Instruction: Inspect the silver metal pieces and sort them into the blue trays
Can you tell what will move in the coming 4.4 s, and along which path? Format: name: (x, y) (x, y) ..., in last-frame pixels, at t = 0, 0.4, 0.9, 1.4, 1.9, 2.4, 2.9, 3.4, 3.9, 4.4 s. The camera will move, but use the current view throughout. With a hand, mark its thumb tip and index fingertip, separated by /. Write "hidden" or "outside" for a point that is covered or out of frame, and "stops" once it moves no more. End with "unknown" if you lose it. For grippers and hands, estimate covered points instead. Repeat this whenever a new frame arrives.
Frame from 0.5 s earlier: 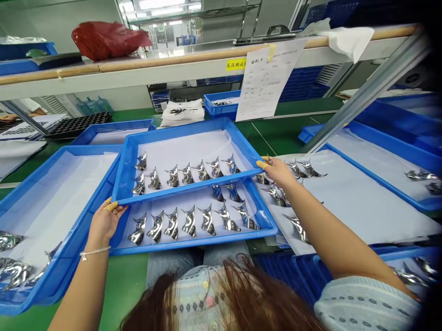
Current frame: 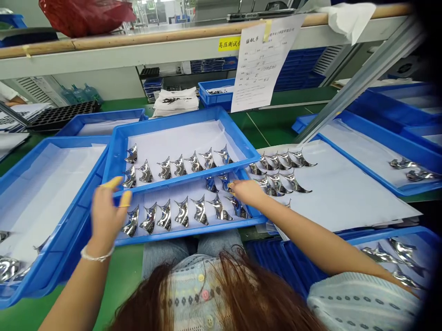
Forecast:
silver metal piece: (211, 185) (212, 186) (214, 185) (196, 208) (139, 148) (144, 153) stops
silver metal piece: (226, 183) (223, 182) (226, 181) (231, 197) (163, 140) (158, 149) (164, 148) stops
silver metal piece: (149, 218) (149, 218) (149, 218) (149, 218) (149, 218) (149, 218) (149, 218) (150, 218) (166, 142) (177, 146)
silver metal piece: (165, 215) (165, 215) (165, 215) (165, 215) (165, 215) (165, 215) (165, 215) (162, 217) (192, 129) (191, 143)
left hand: (133, 196)/(128, 182) (203, 196)/(207, 186) (213, 190)/(210, 190) (185, 213)/(187, 217) (143, 151)/(141, 149) (146, 153)/(144, 149) (147, 201)/(149, 201) (146, 211)/(148, 211) (160, 136)/(160, 136) (177, 140)/(174, 136)
right hand: (233, 190)/(231, 189) (225, 191)/(225, 186) (234, 184)/(230, 182) (252, 190)/(248, 194) (159, 143)/(163, 142) (151, 155)/(155, 150) (162, 194)/(164, 195) (173, 206)/(172, 206) (197, 124)/(194, 124) (188, 140)/(189, 136)

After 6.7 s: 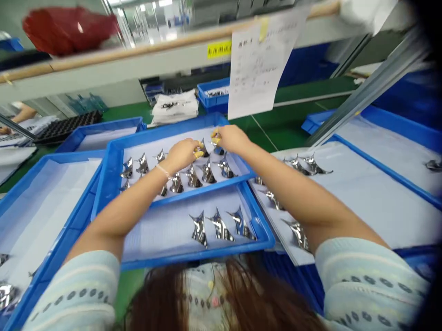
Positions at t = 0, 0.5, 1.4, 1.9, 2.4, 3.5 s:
silver metal piece: (199, 229) (200, 231) (131, 150) (138, 153) (141, 150) (132, 155)
silver metal piece: (220, 226) (223, 232) (181, 142) (158, 144) stops
silver metal piece: (241, 223) (241, 223) (241, 223) (241, 223) (241, 223) (183, 130)
left hand: (200, 161)/(200, 157) (195, 222)/(196, 221) (119, 141)/(120, 143) (128, 150)/(124, 149) (141, 151)/(141, 150) (158, 149)/(156, 148)
right hand: (211, 150)/(212, 146) (219, 219)/(216, 220) (186, 140)/(180, 144) (158, 151)/(158, 146) (209, 202)/(204, 201) (183, 138)/(182, 135)

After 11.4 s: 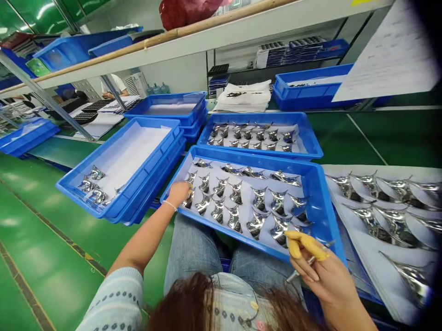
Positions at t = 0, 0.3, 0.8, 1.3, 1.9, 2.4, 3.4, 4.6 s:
silver metal piece: hidden hidden (316, 245) (321, 244) (267, 216) (262, 216) (267, 220) (207, 217)
left hand: (191, 192)/(188, 188) (191, 193)/(189, 190) (239, 229)/(242, 230) (238, 224)/(243, 226) (262, 230)/(257, 239) (256, 230)/(253, 240) (257, 256)/(254, 251) (197, 210)/(197, 211)
right hand: (301, 235)/(286, 236) (308, 240)/(292, 239) (293, 226)/(297, 224) (311, 224)/(309, 225) (273, 198)/(267, 195) (294, 226)/(270, 225) (282, 234)/(271, 241) unknown

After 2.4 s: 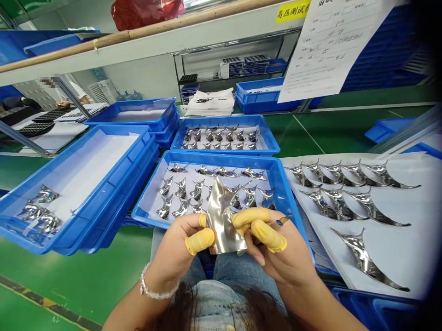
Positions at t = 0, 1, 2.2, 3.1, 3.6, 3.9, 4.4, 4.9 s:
silver metal piece: (223, 219) (225, 220) (117, 262) hidden hidden hidden hidden (54, 190)
silver metal piece: (254, 225) (254, 225) (254, 225) (254, 225) (254, 224) (255, 228) (237, 207) (216, 218)
left hand: (217, 237)/(220, 246) (220, 267)/(222, 258) (167, 221)/(168, 222) unknown
right hand: (250, 226)/(232, 228) (242, 236)/(237, 244) unknown

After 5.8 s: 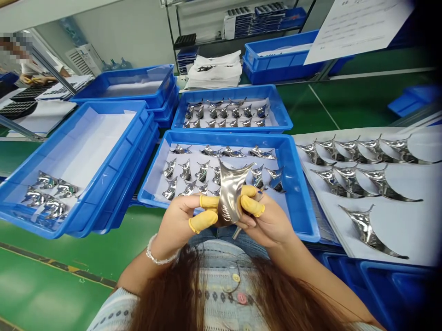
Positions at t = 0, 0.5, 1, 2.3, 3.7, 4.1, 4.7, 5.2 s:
silver metal piece: (232, 191) (236, 201) (239, 212) (106, 158) hidden (54, 166) stops
silver metal piece: (239, 202) (239, 202) (239, 202) (239, 202) (239, 202) (238, 204) (236, 197) (224, 190)
left hand: (220, 216)/(224, 216) (223, 233)/(221, 231) (217, 229)/(218, 229) (76, 159)/(85, 161) unknown
right hand: (242, 198)/(242, 207) (236, 210)/(236, 215) (235, 215)/(231, 217) unknown

